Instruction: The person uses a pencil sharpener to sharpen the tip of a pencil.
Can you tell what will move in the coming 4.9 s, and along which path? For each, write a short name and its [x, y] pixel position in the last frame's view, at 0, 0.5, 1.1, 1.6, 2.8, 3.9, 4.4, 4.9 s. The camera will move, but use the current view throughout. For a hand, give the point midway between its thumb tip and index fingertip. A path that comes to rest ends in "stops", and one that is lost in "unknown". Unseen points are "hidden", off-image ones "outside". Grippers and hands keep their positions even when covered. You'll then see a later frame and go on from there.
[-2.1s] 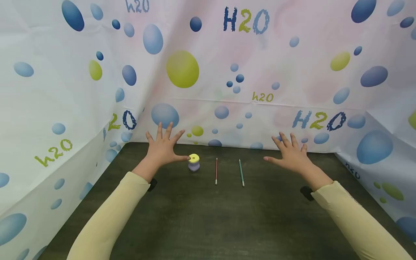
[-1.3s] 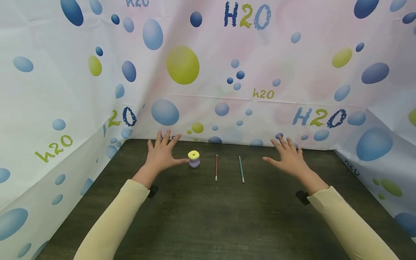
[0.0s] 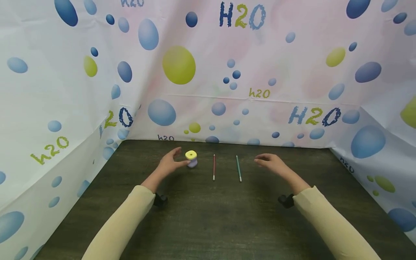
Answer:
right hand: [256, 159] [252, 160] [246, 162] [243, 162] [240, 163] [237, 169] [239, 165] [241, 165]

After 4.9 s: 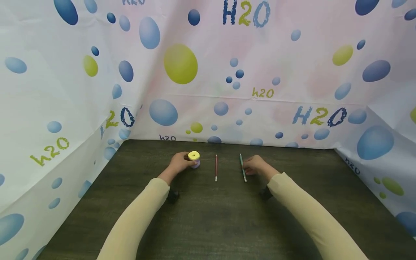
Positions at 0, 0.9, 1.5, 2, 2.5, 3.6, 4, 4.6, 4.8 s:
purple pencil sharpener with yellow lid: [194, 160] [194, 159] [193, 158] [191, 158] [192, 156] [195, 154] [197, 157] [204, 162] [205, 162]
teal pencil: [243, 168] [243, 166] [246, 161] [248, 160] [252, 159] [261, 154] [262, 158] [258, 163] [256, 164]
left hand: [192, 159] [192, 158] [191, 158] [189, 157] [190, 155] [193, 155] [196, 158] [202, 162] [204, 162]
right hand: [243, 166] [244, 164] [246, 160] [248, 158] [251, 155] [260, 151] [262, 155] [256, 161] [254, 162]

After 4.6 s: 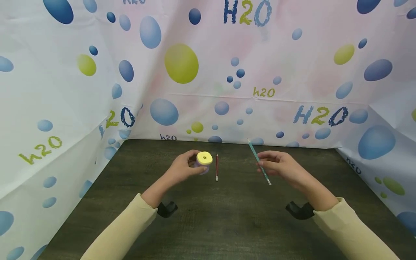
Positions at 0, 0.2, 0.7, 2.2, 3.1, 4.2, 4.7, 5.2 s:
purple pencil sharpener with yellow lid: [204, 162] [206, 162] [213, 161] [216, 166] [216, 168] [217, 171] [217, 170] [219, 169]
teal pencil: [259, 162] [257, 164] [252, 163] [243, 171] [243, 171] [242, 174] [238, 170] [240, 169]
left hand: [203, 162] [204, 161] [213, 161] [218, 167] [219, 169] [220, 171] [220, 169] [223, 169]
right hand: [257, 161] [255, 162] [251, 162] [244, 172] [243, 172] [237, 176] [237, 170] [238, 172]

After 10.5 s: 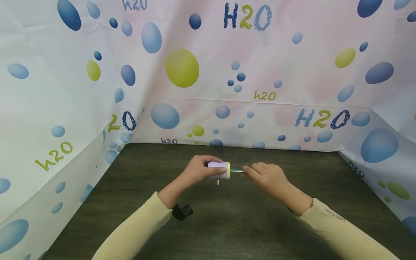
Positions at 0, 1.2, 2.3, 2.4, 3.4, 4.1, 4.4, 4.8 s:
left hand: [222, 167] [224, 166] [222, 168] [222, 169] [225, 166] [228, 169] [228, 175] [224, 166]
right hand: [242, 171] [245, 169] [242, 173] [243, 173] [242, 169] [245, 171] [246, 181] [241, 169]

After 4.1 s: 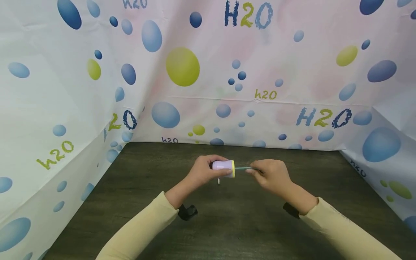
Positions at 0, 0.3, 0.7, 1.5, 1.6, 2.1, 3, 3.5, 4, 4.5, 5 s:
purple pencil sharpener with yellow lid: [224, 168] [225, 174] [221, 168] [227, 177] [227, 179] [221, 170] [221, 170] [221, 173] [225, 175] [220, 169] [223, 171]
teal pencil: [247, 168] [244, 175] [243, 166] [246, 179] [246, 180] [244, 168] [245, 171] [243, 172] [245, 176] [244, 167] [245, 171]
left hand: [229, 168] [229, 174] [225, 165] [231, 177] [231, 179] [225, 166] [225, 169] [224, 169] [230, 175] [224, 165] [228, 169]
right hand: [246, 170] [246, 180] [242, 169] [244, 182] [245, 184] [245, 170] [240, 173] [245, 171] [250, 181] [245, 169] [245, 175]

